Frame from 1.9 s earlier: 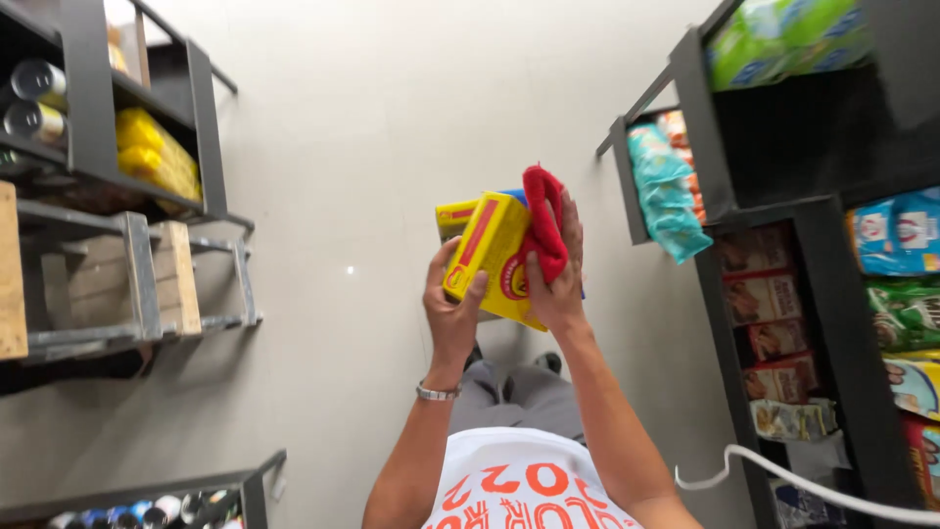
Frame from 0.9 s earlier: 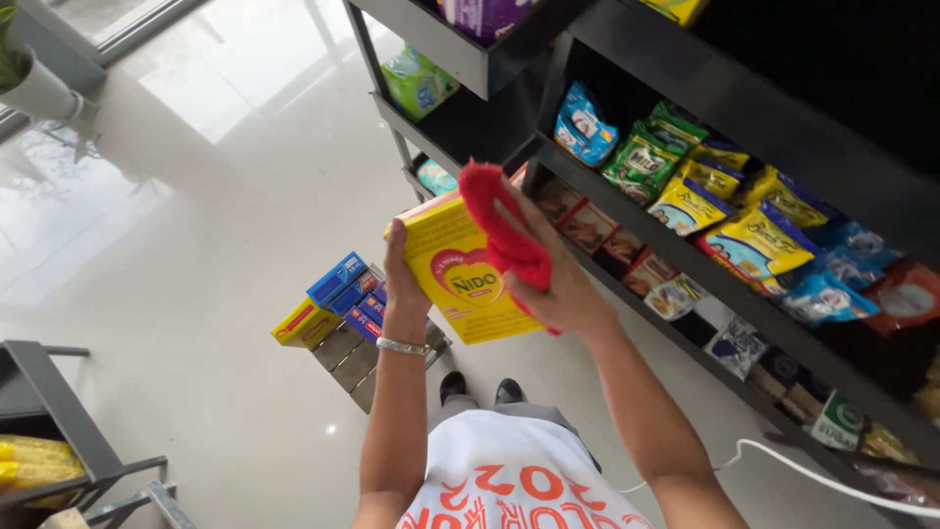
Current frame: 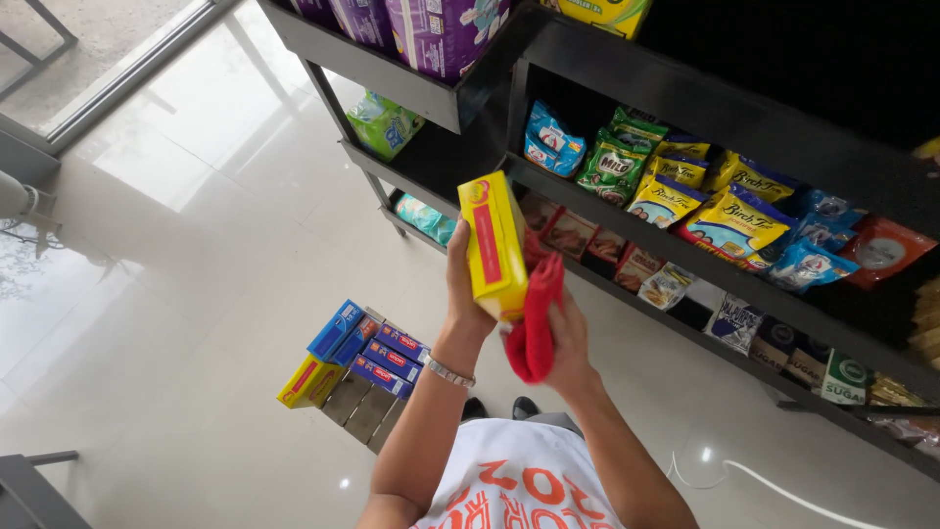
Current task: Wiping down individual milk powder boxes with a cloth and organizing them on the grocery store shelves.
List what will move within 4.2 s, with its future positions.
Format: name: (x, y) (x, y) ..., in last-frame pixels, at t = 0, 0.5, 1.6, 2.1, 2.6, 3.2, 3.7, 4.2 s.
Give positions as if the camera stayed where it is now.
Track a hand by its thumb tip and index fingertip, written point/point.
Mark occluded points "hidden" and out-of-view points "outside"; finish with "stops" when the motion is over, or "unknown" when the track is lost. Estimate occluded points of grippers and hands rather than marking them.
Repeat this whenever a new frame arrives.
red cloth: (536, 320) (529, 246) (533, 239) (544, 243) (566, 327) (668, 257) (774, 98) (765, 46)
yellow Nido box with red heart: (495, 247) (514, 305) (482, 246) (490, 255) (516, 242) (610, 137) outside outside
left hand: (456, 224)/(503, 214) (475, 247)/(509, 235) (434, 232)/(469, 188) (436, 243)/(473, 225) (502, 232)/(487, 183) (598, 140)/(578, 110) (715, 10)/outside outside
right hand: (506, 327)/(541, 281) (512, 277)/(502, 236) (501, 290)/(515, 227) (516, 291)/(530, 237) (567, 253)/(537, 254) (691, 227)/(688, 227) (765, 57)/(808, 23) outside

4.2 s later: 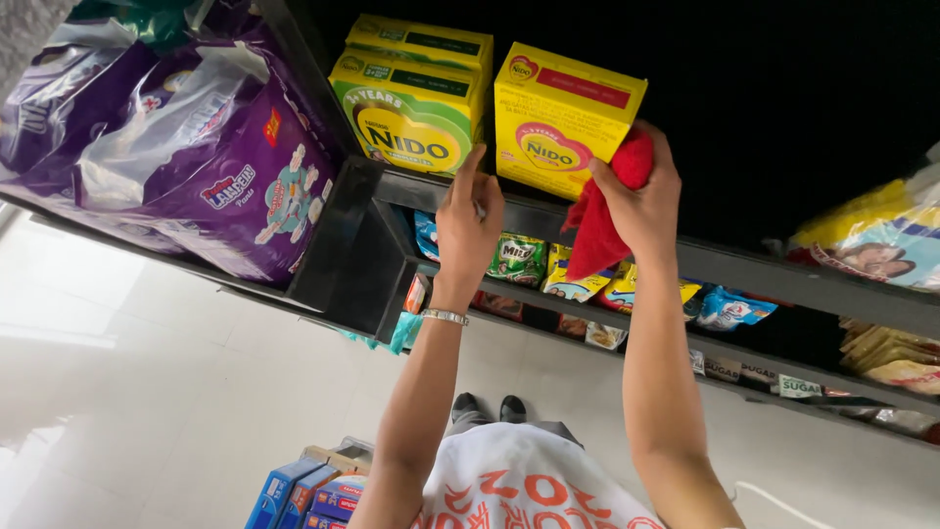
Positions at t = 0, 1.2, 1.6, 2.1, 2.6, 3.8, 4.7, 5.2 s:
red cloth: (602, 213) (541, 287) (414, 470) outside outside outside outside outside
yellow Nido box with red heart: (564, 122) (512, 156) stops
yellow Nido box with red heart: outside outside outside outside outside outside outside (557, 473)
left hand: (492, 184)/(480, 147) (492, 289)/(466, 246) (387, 474)/(343, 470) outside outside outside outside outside/(481, 517)
right hand: (596, 162)/(631, 127) (563, 275)/(581, 229) (410, 477)/(396, 448) outside outside outside outside outside

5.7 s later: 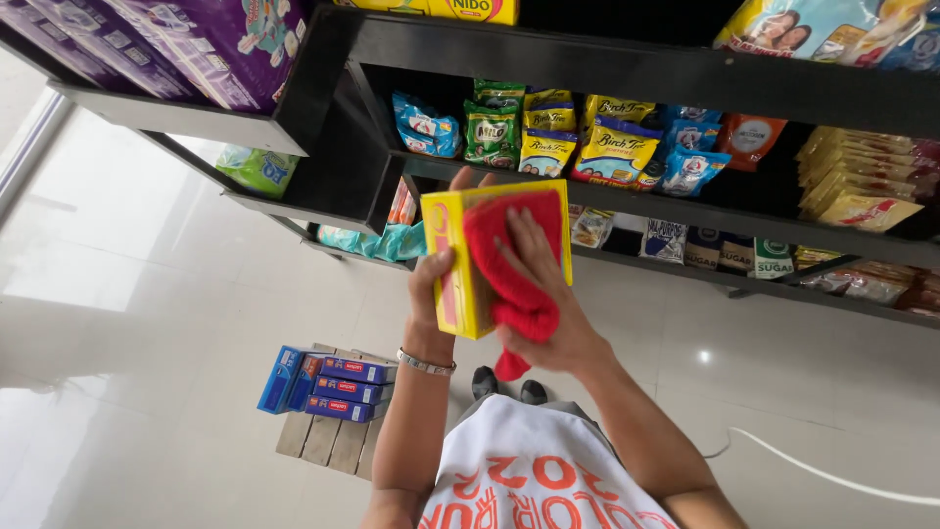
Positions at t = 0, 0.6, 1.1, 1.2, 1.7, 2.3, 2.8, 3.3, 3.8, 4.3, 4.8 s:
red cloth: (517, 267) (495, 256) (465, 222) (471, 206) (523, 189) (653, 6) outside outside outside outside (427, 212)
yellow Nido box with red heart: (485, 257) (482, 299) (470, 252) (456, 244) (464, 154) outside outside outside outside outside hidden
left hand: (447, 251)/(468, 172) (448, 293)/(484, 279) (430, 229)/(462, 203) (417, 216)/(458, 191) (428, 141)/(453, 124) (528, 8)/outside outside outside outside (482, 7)/outside (433, 237)/(394, 210)
right hand: (487, 336)/(490, 246) (477, 299)/(467, 256) (454, 270)/(481, 193) (455, 244)/(457, 175) (486, 219)/(525, 162) outside outside outside outside outside (422, 216)/(411, 203)

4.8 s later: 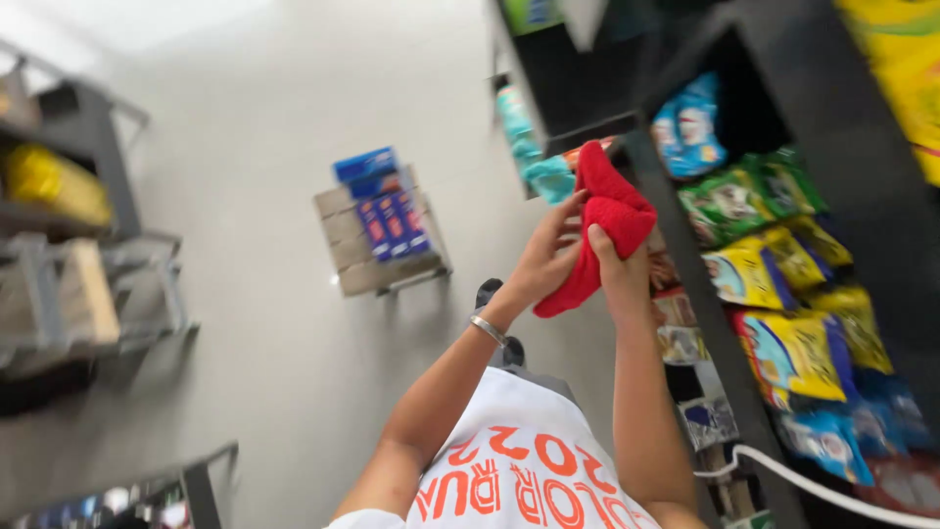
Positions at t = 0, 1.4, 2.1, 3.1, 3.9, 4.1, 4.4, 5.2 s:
red cloth: (605, 228) (414, 191) (395, 170) (205, 168) (319, 167) (358, 155) (325, 196) (397, 154)
large blue Bonakid box: (366, 166) (379, 166) (369, 163) (248, 207) (320, 185) (348, 133) (373, 127) (396, 192)
left hand: (582, 252)/(586, 192) (363, 167)/(340, 133) (352, 161)/(337, 142) (149, 221)/(139, 218) (207, 203)/(189, 151) (260, 153)/(216, 91) (213, 126)/(283, 99) (324, 238)/(317, 141)
right hand: (598, 228)/(604, 203) (413, 185)/(422, 183) (397, 160)/(403, 159) (198, 181)/(195, 141) (289, 210)/(283, 139) (316, 180)/(314, 109) (295, 211)/(295, 158) (378, 189)/(403, 84)

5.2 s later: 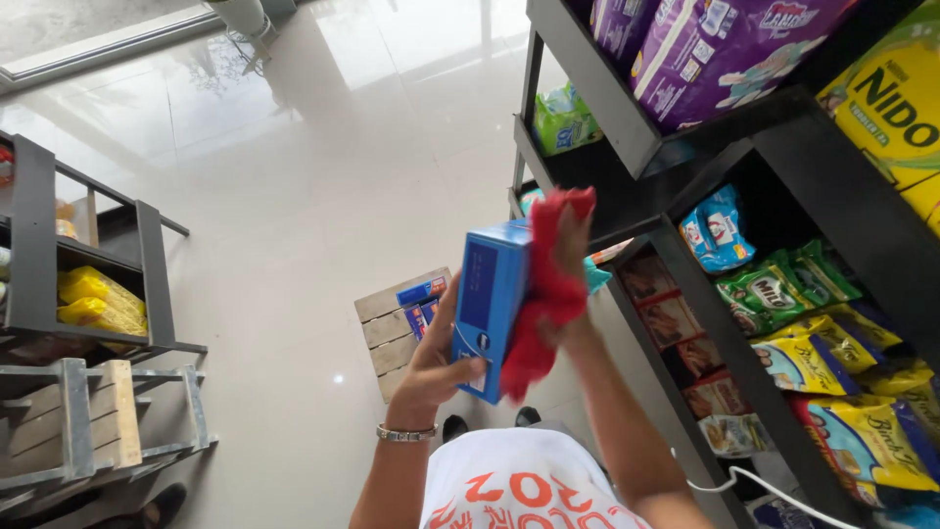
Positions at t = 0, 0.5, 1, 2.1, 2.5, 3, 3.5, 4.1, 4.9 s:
red cloth: (551, 287) (595, 238) (554, 277) (539, 354) (580, 319) (643, 374) (844, 496) outside outside
large blue Bonakid box: (495, 309) (558, 309) (479, 314) (435, 354) (529, 269) (670, 285) (844, 377) outside outside
left hand: (480, 366)/(460, 275) (576, 407)/(540, 285) (453, 366)/(449, 279) (399, 282)/(457, 256) (505, 290)/(486, 235) (639, 314)/(629, 256) (847, 364)/(862, 310) outside outside
right hand: (537, 319)/(551, 228) (544, 307)/(552, 240) (552, 290)/(537, 235) (539, 322)/(540, 285) (591, 296)/(600, 273) (605, 379)/(658, 340) (859, 483)/(899, 444) outside outside

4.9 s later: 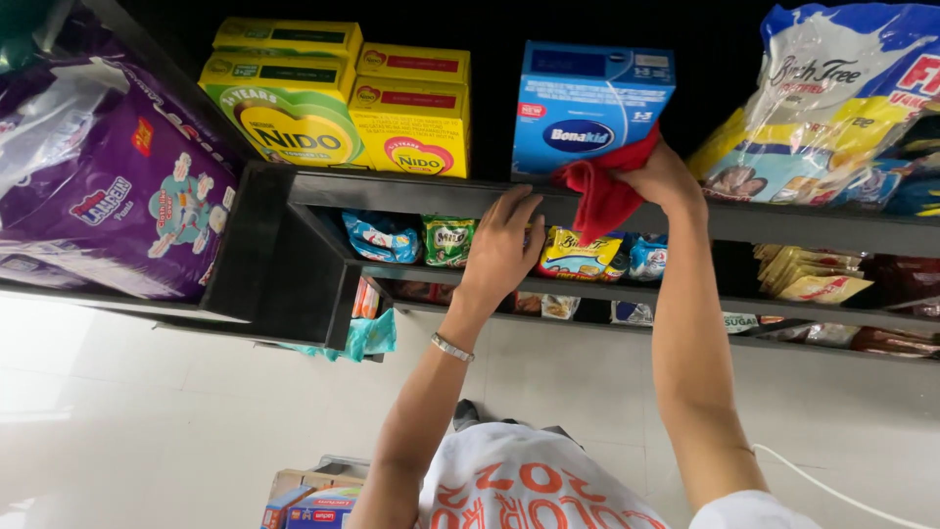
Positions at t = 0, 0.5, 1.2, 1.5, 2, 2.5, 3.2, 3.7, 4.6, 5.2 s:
red cloth: (604, 188) (587, 182) (600, 163) (502, 294) outside outside outside outside outside outside
large blue Bonakid box: (590, 112) (549, 105) (528, 108) stops
small blue and orange Bonna box: (286, 507) (286, 507) (286, 507) (286, 507) (286, 507) (286, 507) (284, 505) (254, 515) outside outside
left hand: (537, 220)/(536, 198) (535, 201)/(526, 160) (531, 228)/(505, 175) (441, 347)/(428, 314) outside outside outside outside outside outside
right hand: (605, 176)/(622, 122) (571, 164)/(597, 107) (605, 172)/(602, 150) (516, 317)/(525, 275) outside outside outside/(287, 520) (272, 528)/(279, 514) outside outside

